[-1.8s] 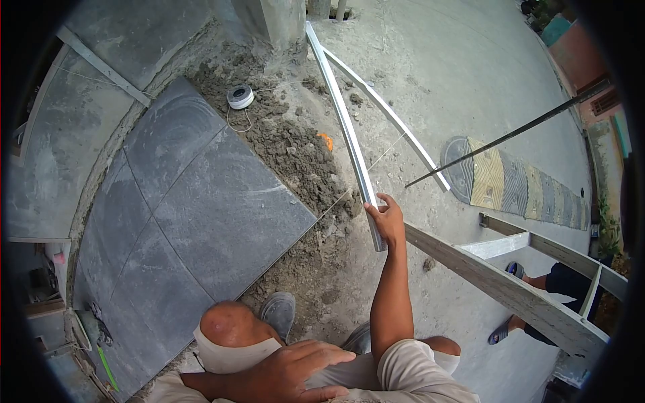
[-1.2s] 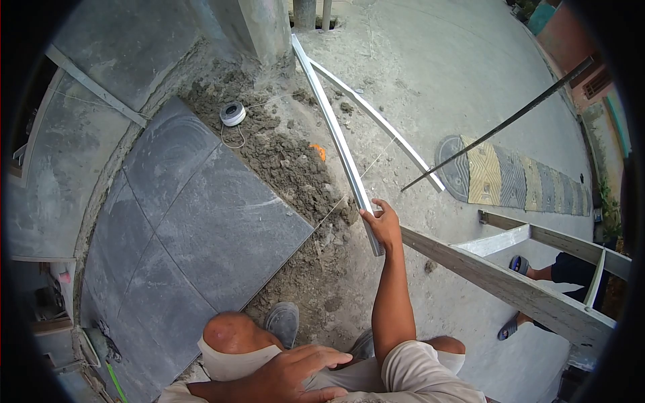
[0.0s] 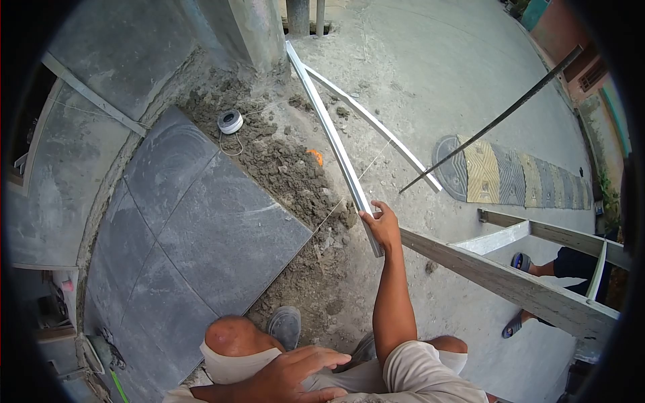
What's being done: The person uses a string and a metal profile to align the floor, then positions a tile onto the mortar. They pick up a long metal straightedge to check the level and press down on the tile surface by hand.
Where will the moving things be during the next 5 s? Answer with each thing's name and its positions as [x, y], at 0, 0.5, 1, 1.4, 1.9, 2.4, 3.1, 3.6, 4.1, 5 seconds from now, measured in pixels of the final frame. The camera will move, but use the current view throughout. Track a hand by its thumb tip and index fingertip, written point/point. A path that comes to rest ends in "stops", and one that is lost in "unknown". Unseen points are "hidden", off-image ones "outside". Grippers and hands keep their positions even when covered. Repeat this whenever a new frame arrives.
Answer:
long silver metal profile: [337, 143] [337, 143] [340, 146] [341, 139] [343, 137] [346, 137] [345, 141] [343, 138] [338, 136] [332, 128]
left hand: [340, 396]/[348, 358] [341, 396]/[347, 358] [343, 395]/[349, 359] [355, 391]/[352, 356] [368, 375]/[359, 341] [361, 358]/[358, 325] [364, 360]/[358, 326] [355, 370]/[354, 334] [335, 392]/[341, 355] [313, 397]/[323, 360]
right hand: [361, 214]/[374, 204] [363, 213]/[375, 203] [365, 212]/[377, 203] [372, 210]/[384, 201] [377, 209]/[388, 199] [380, 207]/[390, 198] [376, 208]/[385, 197] [380, 205]/[389, 196] [376, 206]/[392, 192] [365, 219]/[383, 200]

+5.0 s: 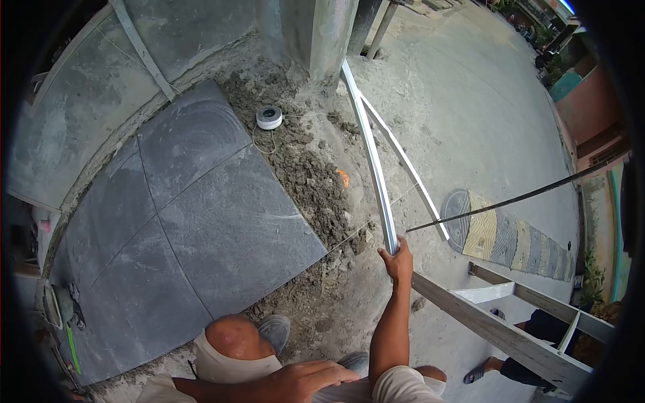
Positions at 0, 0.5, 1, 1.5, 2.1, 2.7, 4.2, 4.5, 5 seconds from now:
left hand: outside/[357, 377] outside/[358, 378] outside/[359, 379] outside/[359, 380] outside/[365, 377] outside/[355, 370] [292, 251]/[305, 220] [208, 172]/[190, 161] [189, 359]/[186, 351]
right hand: [380, 251]/[399, 237] [384, 249]/[398, 238] [386, 249]/[397, 236] [386, 250]/[403, 235] [406, 231]/[424, 214] [326, 356]/[324, 332] [331, 319]/[336, 306] [335, 315]/[335, 301] [334, 348]/[337, 337]

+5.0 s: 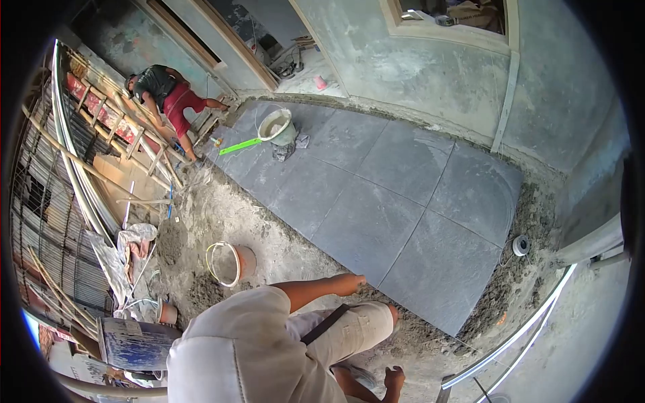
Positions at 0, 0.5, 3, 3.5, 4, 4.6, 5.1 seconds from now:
left hand: [359, 290]/[361, 285] [227, 314]/[236, 301] [142, 315]/[145, 314] unknown
right hand: [389, 367]/[396, 365] outside [187, 230]/[201, 228] unknown

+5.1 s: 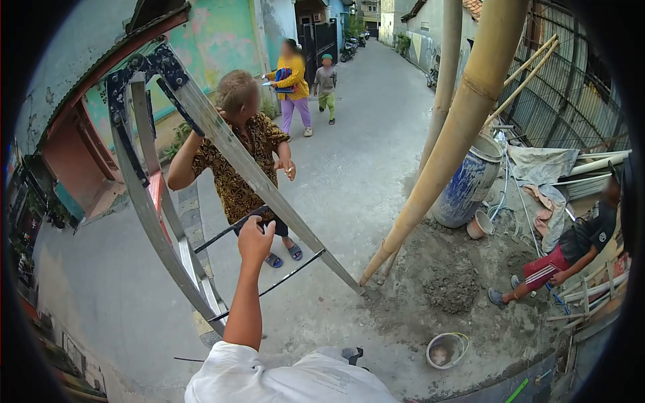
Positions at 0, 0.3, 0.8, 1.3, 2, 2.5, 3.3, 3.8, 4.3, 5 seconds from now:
left hand: [271, 233]/[255, 226] [271, 290]/[256, 278] [264, 296]/[261, 296] stops
right hand: outside/[405, 400] [402, 398]/[407, 395] [403, 395]/[411, 394] [415, 392]/[416, 392] [410, 396]/[409, 396] [411, 393]/[411, 393] [408, 396]/[408, 396] [406, 395]/[406, 395] [408, 392]/[408, 392] [403, 392]/[403, 391]

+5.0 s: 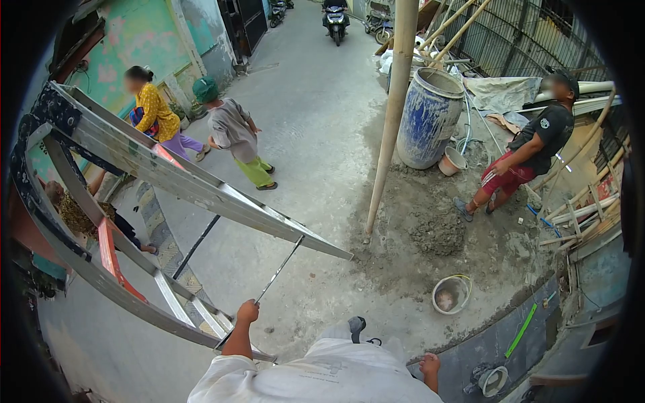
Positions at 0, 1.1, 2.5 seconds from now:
left hand: [258, 304]/[255, 306] [255, 304]/[256, 301] [463, 291]/[460, 285]
right hand: [426, 355]/[425, 354] [429, 361]/[429, 363] [468, 402]/[465, 402]

